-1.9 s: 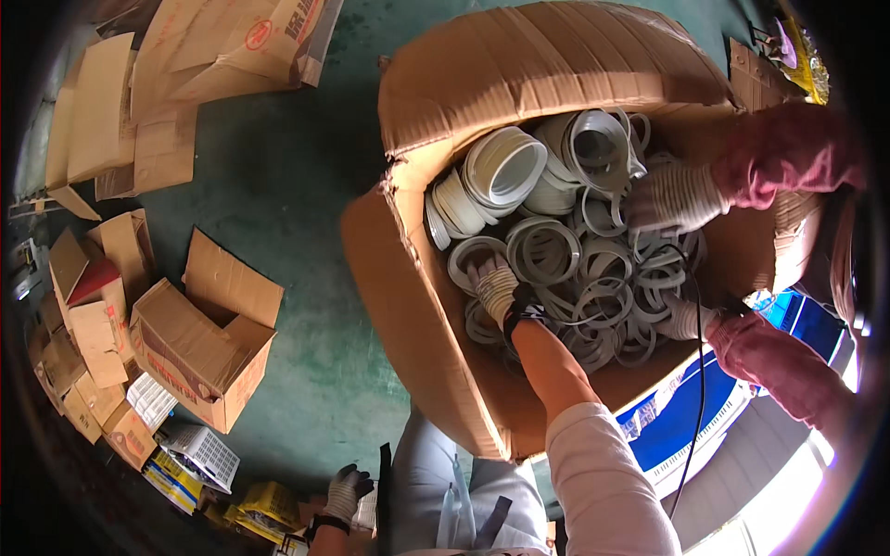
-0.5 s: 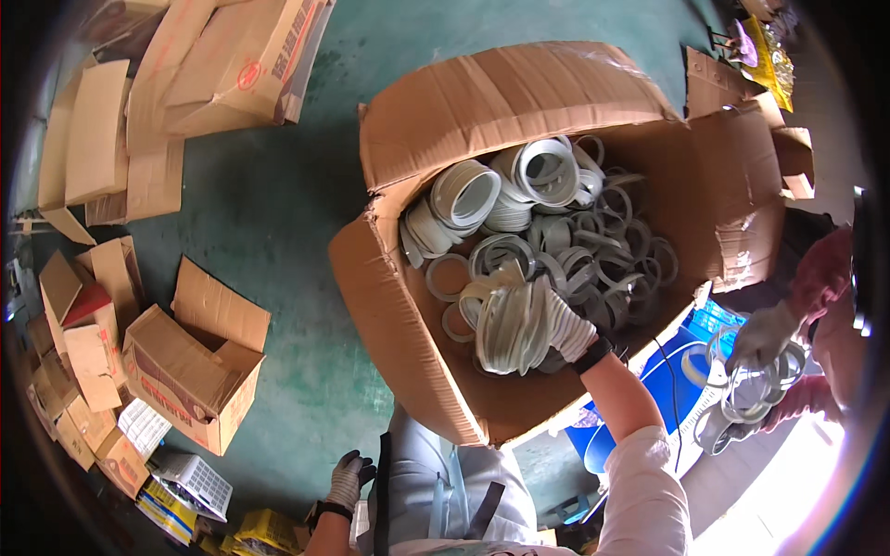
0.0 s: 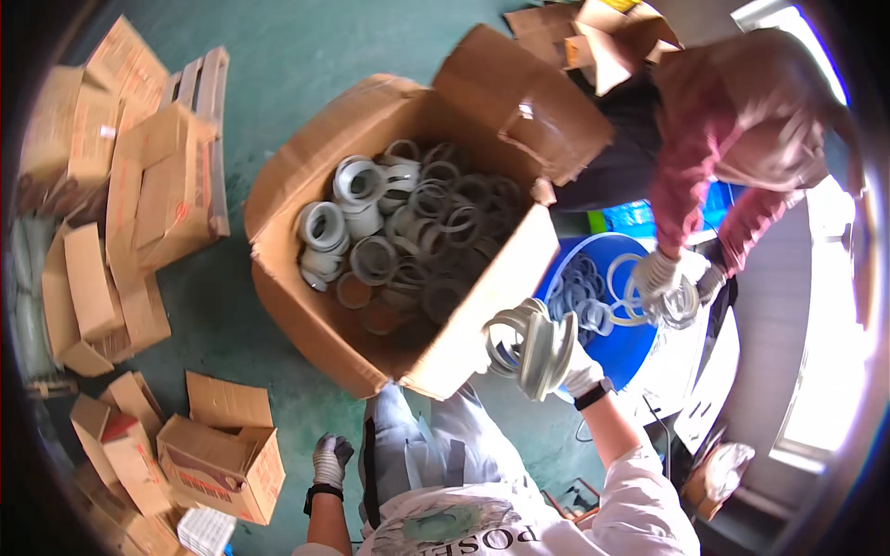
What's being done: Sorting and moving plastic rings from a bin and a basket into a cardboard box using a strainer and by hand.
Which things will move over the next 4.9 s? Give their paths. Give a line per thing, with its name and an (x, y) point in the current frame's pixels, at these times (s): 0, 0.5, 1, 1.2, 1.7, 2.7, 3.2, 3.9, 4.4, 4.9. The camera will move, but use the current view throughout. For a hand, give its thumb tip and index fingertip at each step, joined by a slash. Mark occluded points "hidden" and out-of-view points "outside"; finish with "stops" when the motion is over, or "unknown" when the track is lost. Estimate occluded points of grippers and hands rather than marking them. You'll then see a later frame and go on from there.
bunch of grey-white plastic rings: (531, 347) (637, 357) (627, 370) hidden hidden hidden hidden hidden hidden hidden
bunch of grey-white plastic rings: hidden hidden hidden hidden (373, 262) (380, 268) (402, 271) (643, 337) (642, 361) (626, 365)
left hand: (333, 438)/(330, 433) (360, 432)/(355, 427) (361, 432)/(356, 428) (359, 432)/(355, 427) (346, 454)/(347, 451) (342, 465)/(346, 465) (328, 449)/(328, 444) (358, 427)/(354, 423) (382, 427)/(377, 422) (379, 411)/(375, 405)
right hand: (548, 332)/(531, 323) (650, 356)/(645, 353) (649, 370)/(657, 357) (623, 377)/(628, 366) (397, 308)/(390, 276) (368, 289)/(380, 268) (414, 276)/(412, 253) (662, 345)/(655, 338) (657, 366)/(649, 366) (655, 377)/(648, 374)

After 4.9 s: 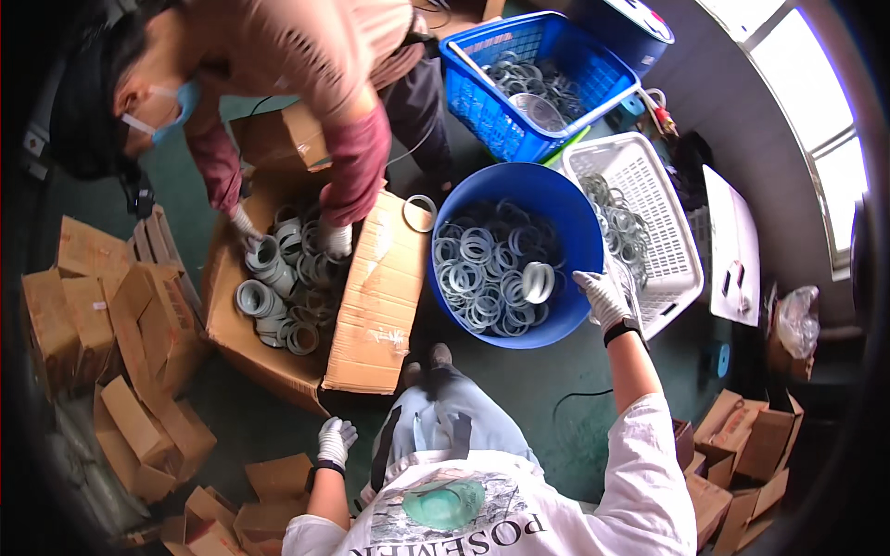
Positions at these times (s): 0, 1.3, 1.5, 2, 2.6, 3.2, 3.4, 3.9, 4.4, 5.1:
single white plastic ring: (420, 213) (420, 213) (420, 213) (397, 222) (393, 224) hidden hidden hidden hidden hidden
wire strainer with wooden handle: hidden (626, 302) (627, 298) (662, 308) (672, 299) (655, 298) (653, 307) (603, 293) (559, 290) (533, 285)
left hand: (338, 420)/(336, 417) (418, 255)/(410, 246) (408, 238)/(403, 226) (389, 244)/(386, 242) (376, 245)/(372, 242) (391, 130)/(389, 124) (405, 118)/(405, 109) (483, 295)/(474, 277) (421, 411)/(412, 410) (454, 441)/(451, 440)
right hand: (575, 277)/(576, 278) (629, 359)/(646, 351) (629, 359)/(633, 355) (634, 385)/(637, 382) (643, 388)/(646, 384) (625, 386)/(628, 386) (624, 396)/(628, 395) (616, 395)/(616, 389) (617, 325)/(604, 309) (593, 309)/(576, 294)

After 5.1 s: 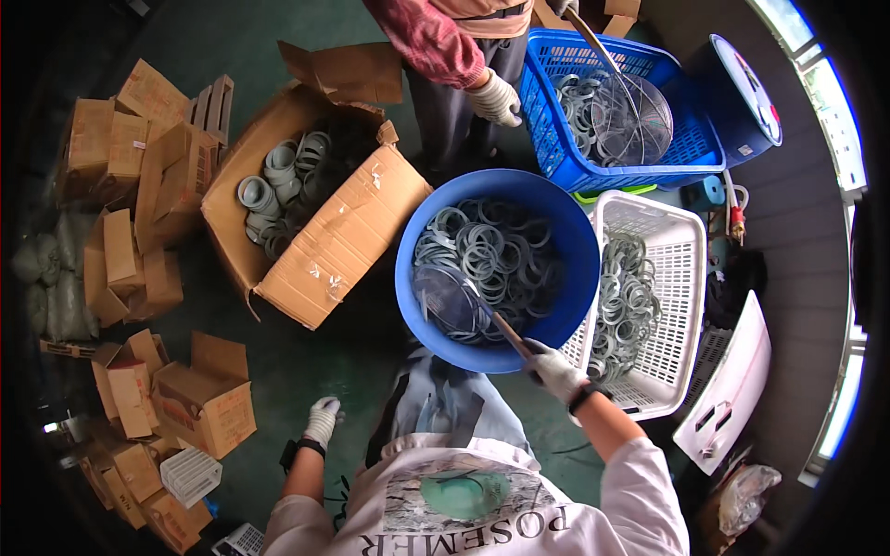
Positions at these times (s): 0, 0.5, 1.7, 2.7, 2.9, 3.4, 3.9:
wire strainer with wooden handle: (483, 306) (503, 306) (495, 305) (505, 313) (498, 330) (486, 269) (484, 270)
left hand: (337, 401)/(338, 399) (343, 417)/(343, 413) (343, 431)/(341, 428) (344, 430)/(344, 427) (352, 426)/(352, 424) (351, 408)/(351, 405) (336, 423)/(336, 421)
right hand: (526, 366)/(522, 341) (515, 350)/(509, 341) (524, 351)/(523, 339) (533, 336)/(527, 340) (550, 376)/(543, 362) (519, 332)/(519, 309) (500, 306)/(496, 297)

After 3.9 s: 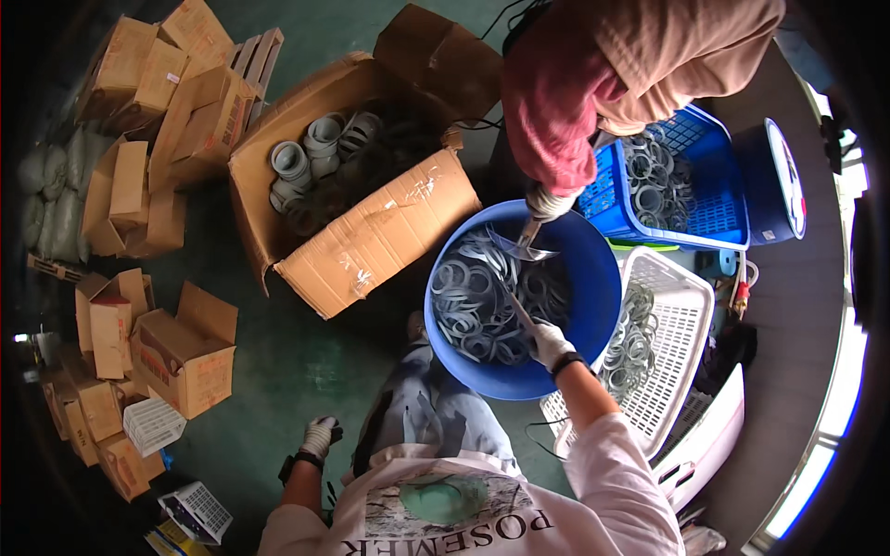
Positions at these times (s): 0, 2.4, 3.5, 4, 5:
wire strainer with wooden handle: (512, 299) (522, 334) (468, 298) (486, 340) (518, 311)
left hand: (329, 419)/(328, 417) (351, 413)/(351, 409) (321, 429)/(321, 427) (343, 406)/(343, 403) (344, 416)/(343, 411)
right hand: (520, 337)/(517, 326) (537, 377)/(534, 371) (464, 319)/(467, 323) (518, 398)/(518, 388) (525, 363)/(527, 354)

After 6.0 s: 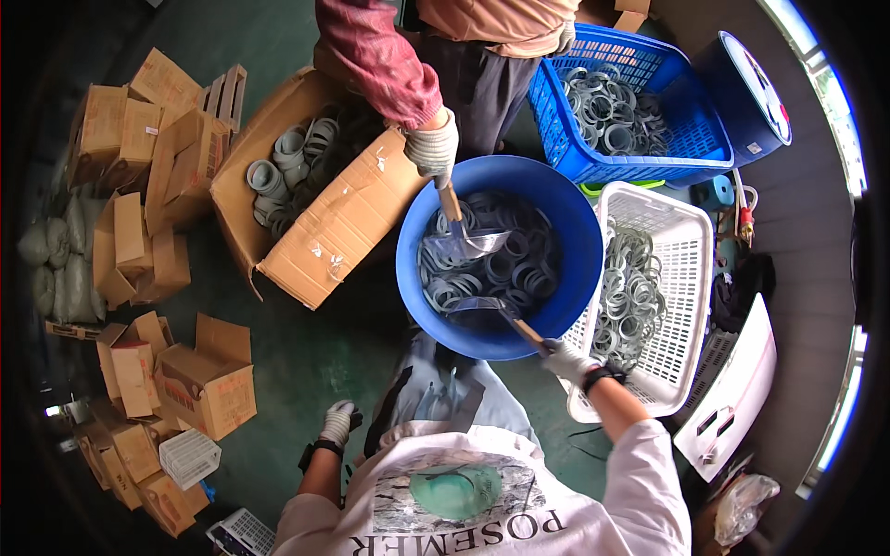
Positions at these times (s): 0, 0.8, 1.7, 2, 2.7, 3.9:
wire strainer with wooden handle: (506, 314) (557, 297) (541, 265) (541, 266) (560, 259) (546, 306)
left hand: (357, 399)/(357, 396) (361, 397)/(361, 393) (345, 415)/(344, 413) (353, 406)/(352, 402) (354, 394)/(353, 391) (353, 409)/(352, 406)
right hand: (555, 350)/(548, 347) (609, 328)/(603, 322) (586, 292)/(582, 286) (589, 303)/(582, 299) (595, 334)/(595, 309) (583, 375)/(581, 350)

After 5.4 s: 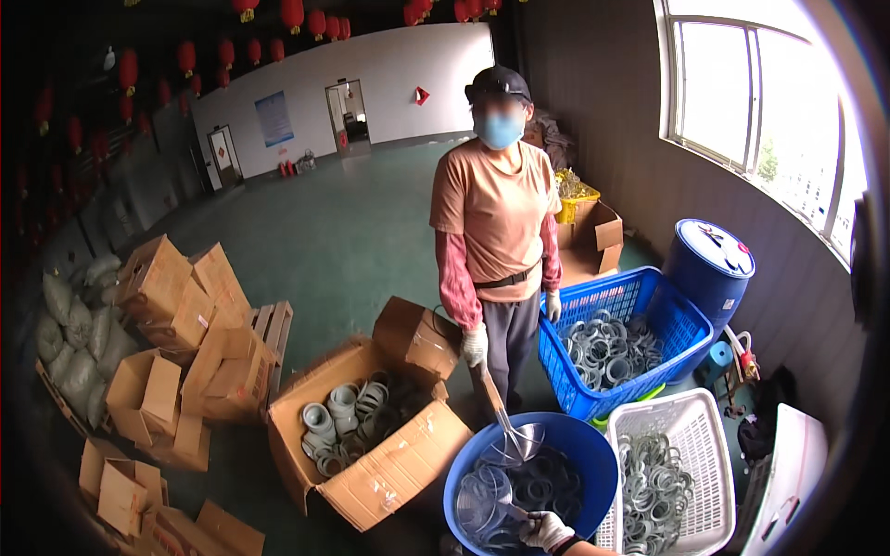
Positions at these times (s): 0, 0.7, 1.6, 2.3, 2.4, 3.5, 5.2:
wire strainer with wooden handle: (508, 510) (544, 494) (586, 523) outside (568, 553) outside outside
right hand: (539, 514)/(540, 516) (554, 531)/(556, 526) outside/(595, 552) outside outside outside outside

